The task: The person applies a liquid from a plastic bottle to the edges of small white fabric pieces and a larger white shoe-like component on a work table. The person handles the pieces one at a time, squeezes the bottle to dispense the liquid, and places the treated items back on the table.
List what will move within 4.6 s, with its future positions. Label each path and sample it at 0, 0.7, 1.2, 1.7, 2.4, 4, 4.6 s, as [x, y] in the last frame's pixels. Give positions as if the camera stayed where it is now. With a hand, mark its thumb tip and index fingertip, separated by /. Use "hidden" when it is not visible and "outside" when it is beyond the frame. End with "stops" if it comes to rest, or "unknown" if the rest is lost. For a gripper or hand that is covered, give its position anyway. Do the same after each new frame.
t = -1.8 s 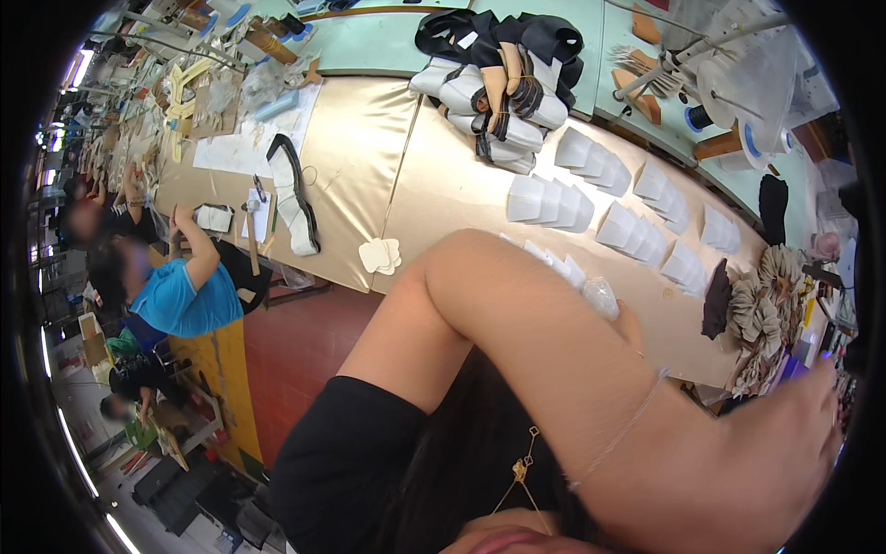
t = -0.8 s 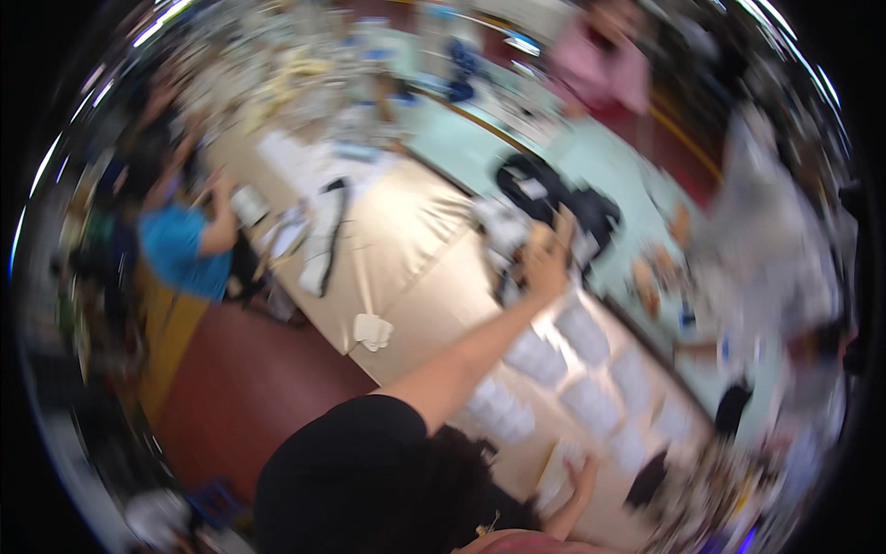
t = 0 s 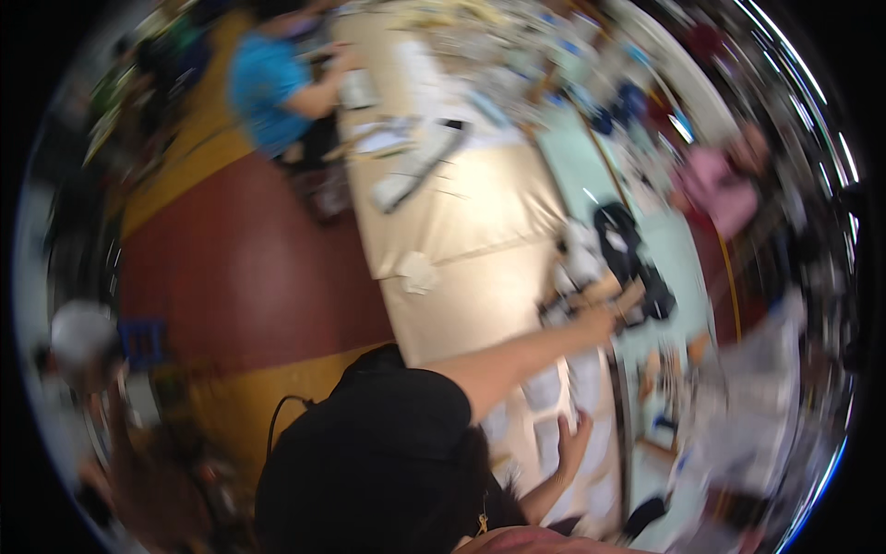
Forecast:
translucent plastic glue bottle: [568, 418] [495, 479] stops
bundle of white and black shoe uppers: [616, 307] [665, 306] [610, 530] [622, 511] [584, 436] [533, 319] [508, 331]
left hand: [606, 345]/[605, 328] [669, 298]/[684, 278] [657, 532]/[737, 480] [576, 476]/[599, 438] [553, 443]/[589, 404] [486, 323]/[515, 299] [450, 295]/[459, 256]
right hand: [562, 418]/[578, 410] [577, 435]/[591, 433] [573, 529]/[651, 533] [579, 539]/outside outside/[574, 552] [509, 355]/[568, 347] [528, 346]/[546, 333]

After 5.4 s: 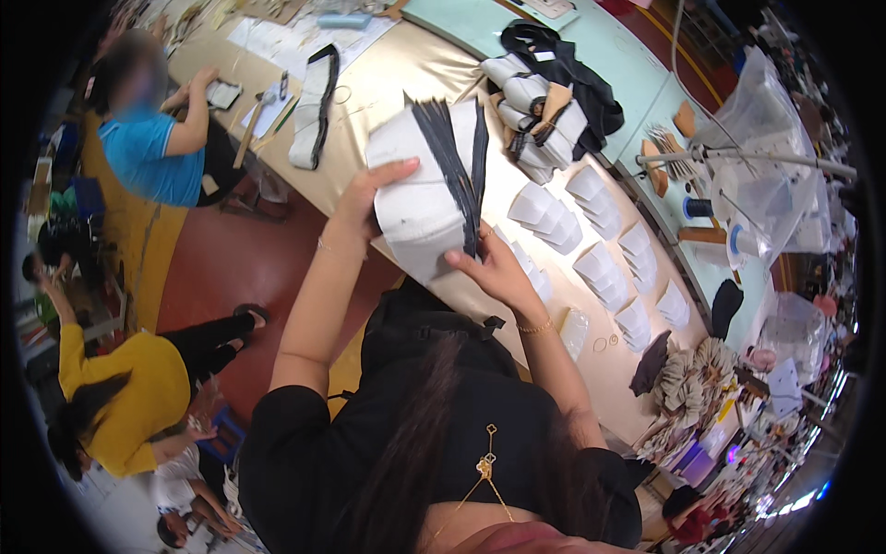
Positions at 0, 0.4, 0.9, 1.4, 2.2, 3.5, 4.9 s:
translucent plastic glue bottle: [573, 334] [573, 334] [573, 334] [573, 334] [612, 332] [731, 288] [709, 259]
bundle of white and black shoe uppers: [426, 183] [549, 49] [553, 108] [556, 110] [628, 118] stops
single white shoe upper with black trim: hidden hidden hidden hidden [485, 156] [558, 237] [591, 226]
left hand: [414, 163]/[425, 156] [552, 35]/[557, 33] [555, 100]/[535, 82] [551, 75]/[543, 77] [460, 107]/[507, 97] [557, 202]/[578, 206] [557, 177]/[603, 197]
right hand: [448, 252]/[456, 218] [541, 122]/[559, 107] [527, 155]/[546, 154] [585, 311]/[599, 310] [591, 335]/[607, 333] [722, 286]/[745, 251] [674, 255]/[698, 203]

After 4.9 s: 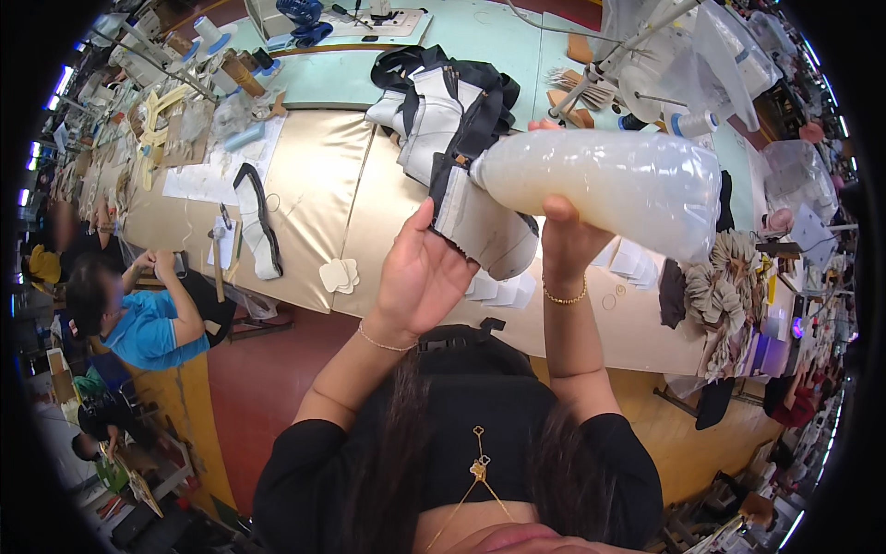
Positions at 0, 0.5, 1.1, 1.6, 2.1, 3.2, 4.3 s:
translucent plastic glue bottle: [602, 184] [608, 217] [594, 217] [630, 237] [656, 214] [603, 209] [605, 203]
single white shoe upper with black trim: [480, 222] [464, 197] [458, 182] [464, 187] [473, 198] [439, 220] [453, 183]
left hand: [423, 200]/[480, 188] [419, 186]/[474, 166] [428, 180]/[483, 168] [408, 171]/[470, 151] [405, 181]/[470, 164] [368, 176]/[452, 167] [373, 179]/[483, 166]
right hand: [544, 210]/[564, 135] [536, 251]/[548, 161] [508, 283]/[564, 140] [564, 277]/[625, 161] [585, 201]/[625, 147] [551, 250]/[577, 134] [504, 258]/[566, 130]

